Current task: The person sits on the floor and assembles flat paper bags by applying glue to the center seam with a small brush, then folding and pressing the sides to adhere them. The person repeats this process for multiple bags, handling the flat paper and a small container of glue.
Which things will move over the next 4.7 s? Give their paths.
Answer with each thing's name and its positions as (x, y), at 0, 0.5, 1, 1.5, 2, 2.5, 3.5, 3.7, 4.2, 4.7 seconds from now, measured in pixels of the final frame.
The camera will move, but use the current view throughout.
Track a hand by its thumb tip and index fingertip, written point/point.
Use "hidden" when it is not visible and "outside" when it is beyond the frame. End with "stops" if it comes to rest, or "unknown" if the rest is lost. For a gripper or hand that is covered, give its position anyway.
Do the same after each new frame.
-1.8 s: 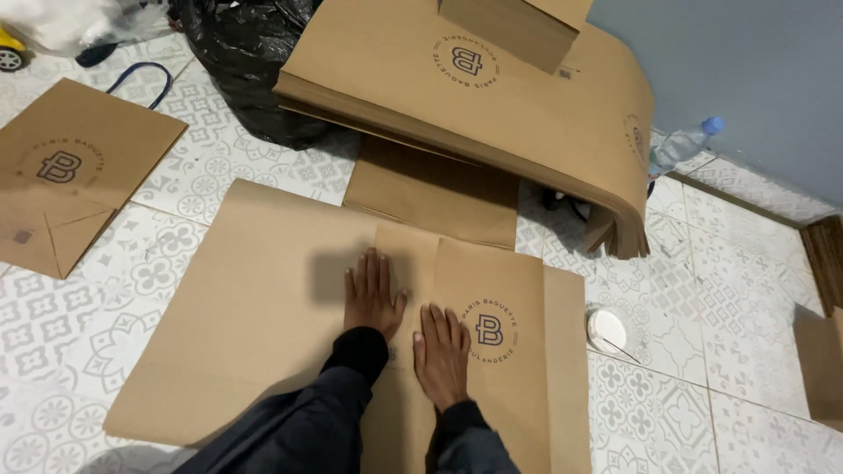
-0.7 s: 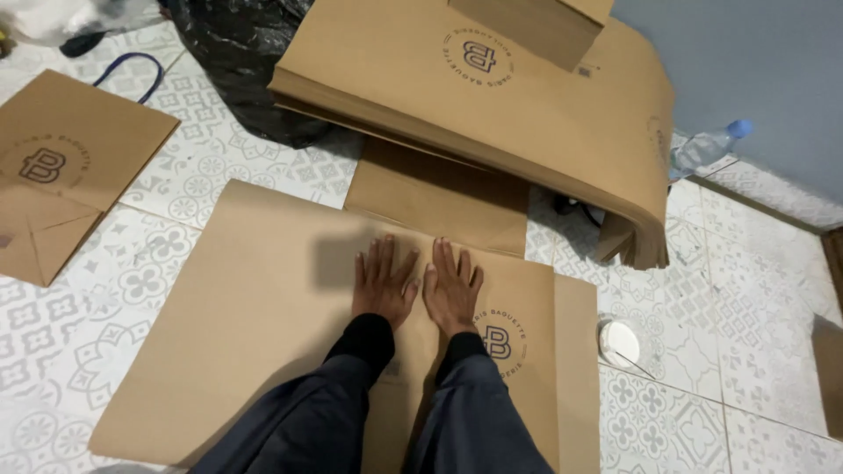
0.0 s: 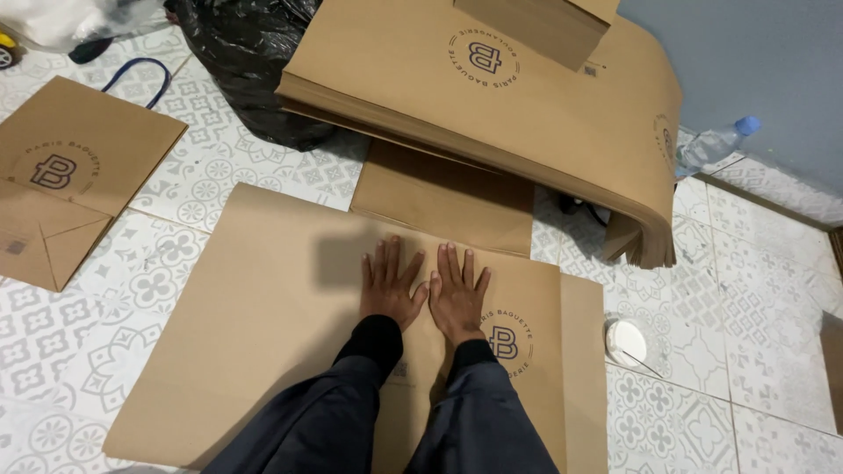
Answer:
left hand: (429, 286)/(423, 254) (427, 286)/(420, 252) (437, 294)/(437, 263) (438, 292)/(436, 262) (438, 292)/(437, 263) (437, 292)/(436, 262) (438, 291)/(436, 261) (438, 294)/(438, 263) (432, 312)/(426, 275) (416, 432)/(414, 387)
right hand: (434, 278)/(442, 251) (430, 355)/(435, 321) (440, 306)/(444, 283) (447, 307)/(442, 285) (457, 267)/(449, 257) (448, 273)/(442, 261) (443, 303)/(446, 275) (436, 360)/(443, 327) (428, 390)/(441, 354) (422, 391)/(437, 355)

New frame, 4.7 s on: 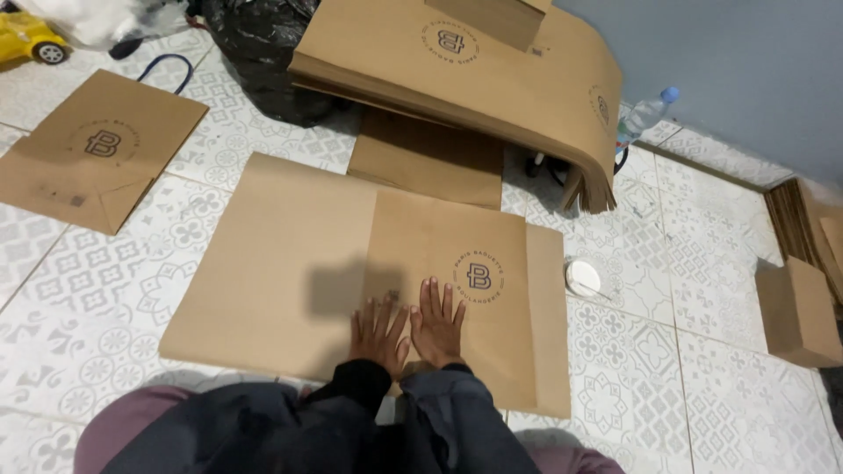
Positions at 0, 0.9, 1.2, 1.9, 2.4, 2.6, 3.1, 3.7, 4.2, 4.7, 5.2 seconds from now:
brown paper bag sheet with logo: (448, 292) (455, 303) (455, 308) (452, 304) (460, 312) (447, 293) (432, 202) (429, 153) (428, 154) (435, 145) (435, 145)
left hand: (409, 342)/(407, 309) (420, 369)/(423, 337) (425, 376)/(426, 343) (383, 367)/(367, 331) (361, 374)/(367, 335) (346, 354)/(348, 317) (342, 247)/(330, 233) (357, 152)/(345, 145) (362, 149)/(348, 143) (395, 257)/(386, 233) (411, 370)/(411, 336)
right hand: (413, 308)/(424, 284) (409, 406)/(422, 370) (414, 410)/(424, 370) (534, 389)/(540, 379) (550, 398)/(546, 386) (534, 378)/(538, 365) (496, 278)/(509, 269) (478, 210)/(505, 185) (478, 204)/(503, 179) (529, 303)/(553, 291) (570, 386)/(571, 385)

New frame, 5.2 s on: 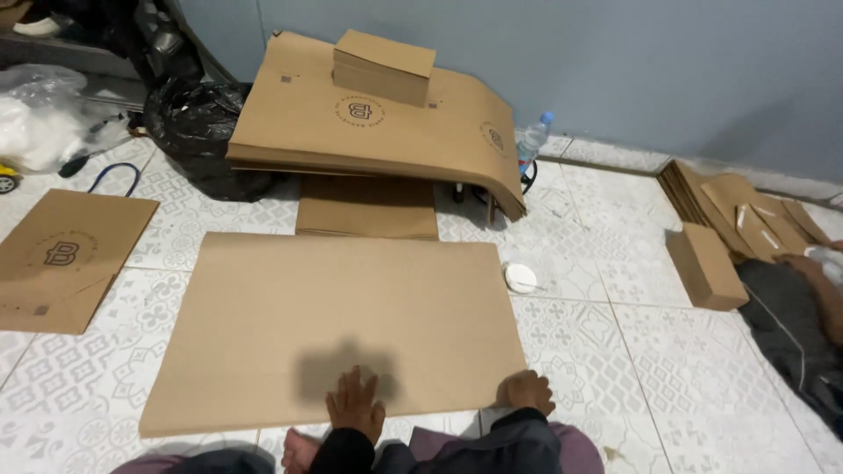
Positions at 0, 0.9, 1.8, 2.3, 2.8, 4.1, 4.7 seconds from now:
brown paper bag sheet with logo: (345, 323) (346, 319) (346, 317) (369, 317) (333, 320) (317, 324) (319, 323)
left hand: (380, 407)/(374, 375) (375, 419)/(371, 381) (372, 417)/(370, 383) (366, 377)/(367, 363) (315, 361)/(308, 345) (305, 367)/(289, 340) (311, 365)/(296, 339)
right hand: (520, 384)/(524, 383) (529, 376)/(524, 375) (499, 367)/(500, 345) (405, 389)/(402, 365) (385, 341)/(391, 313) (373, 328)/(388, 301) (377, 327)/(393, 304)

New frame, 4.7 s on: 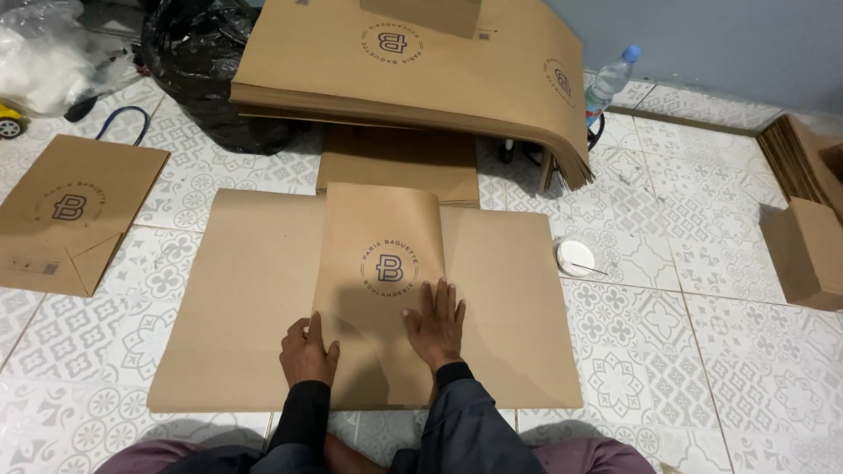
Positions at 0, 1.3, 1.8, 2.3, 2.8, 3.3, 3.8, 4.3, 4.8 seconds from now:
brown paper bag sheet with logo: (345, 292) (366, 312) (367, 313) (367, 306) (366, 305) stops
left hand: (334, 344)/(317, 315) (380, 346)/(372, 317) (389, 353)/(374, 319) (400, 279)/(384, 243) stops
right hand: (407, 310)/(426, 283) (461, 350)/(474, 322) (428, 262)/(436, 232) (407, 261)/(418, 237) (382, 229)/(381, 214) (378, 226)/(381, 214) (382, 227)/(384, 207) (428, 247)/(446, 230) (434, 241)/(450, 227)

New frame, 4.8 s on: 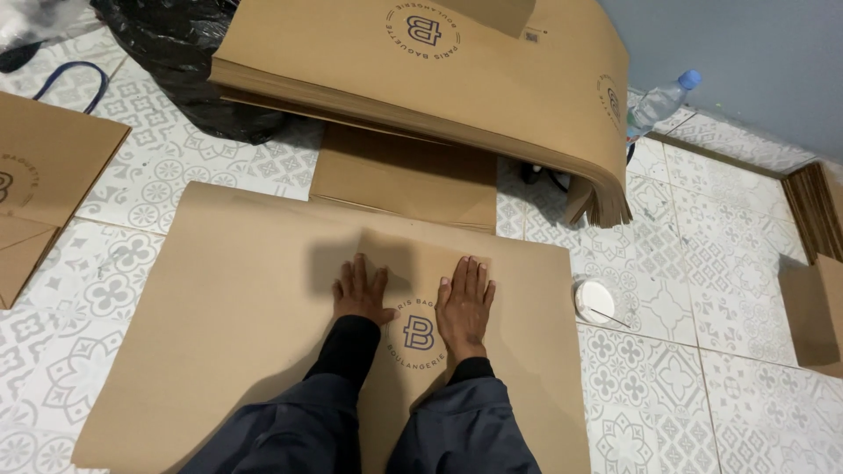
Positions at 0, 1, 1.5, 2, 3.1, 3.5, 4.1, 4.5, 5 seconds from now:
left hand: (397, 312)/(381, 269) (397, 313)/(383, 271) (402, 317)/(385, 272) (400, 320)/(382, 272) (396, 319)/(382, 272) (398, 317)/(383, 272) (400, 318)/(385, 270) (400, 321)/(379, 270) (361, 376)/(352, 333)
right hand: (444, 279)/(463, 261) (390, 257)/(387, 234) (396, 260)/(394, 237) (457, 279)/(474, 262) (457, 323)/(476, 299) (455, 347)/(475, 319) (460, 382)/(478, 349) (468, 406)/(484, 371) (466, 389)/(482, 359)

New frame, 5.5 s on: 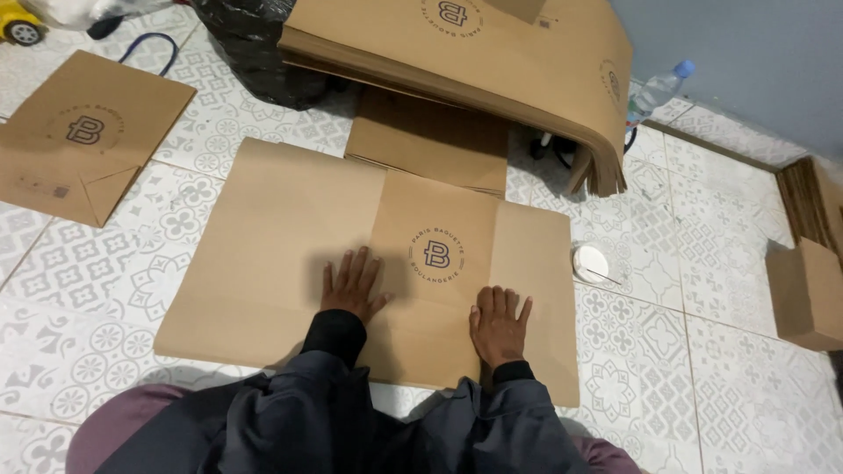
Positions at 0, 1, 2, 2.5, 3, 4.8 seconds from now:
brown paper bag sheet with logo: (374, 261) (376, 267) (376, 273) (398, 283) (400, 283) (441, 298)
left hand: (390, 294)/(378, 261) (394, 301)/(382, 262) (362, 285)/(353, 260) (317, 312)/(293, 280) (318, 295)/(297, 274) (370, 282)/(375, 263)
right hand: (474, 307)/(485, 292) (482, 406)/(484, 382) (479, 367)/(490, 371) (493, 364)/(503, 345) (399, 369)/(407, 332) (375, 368)/(374, 344)

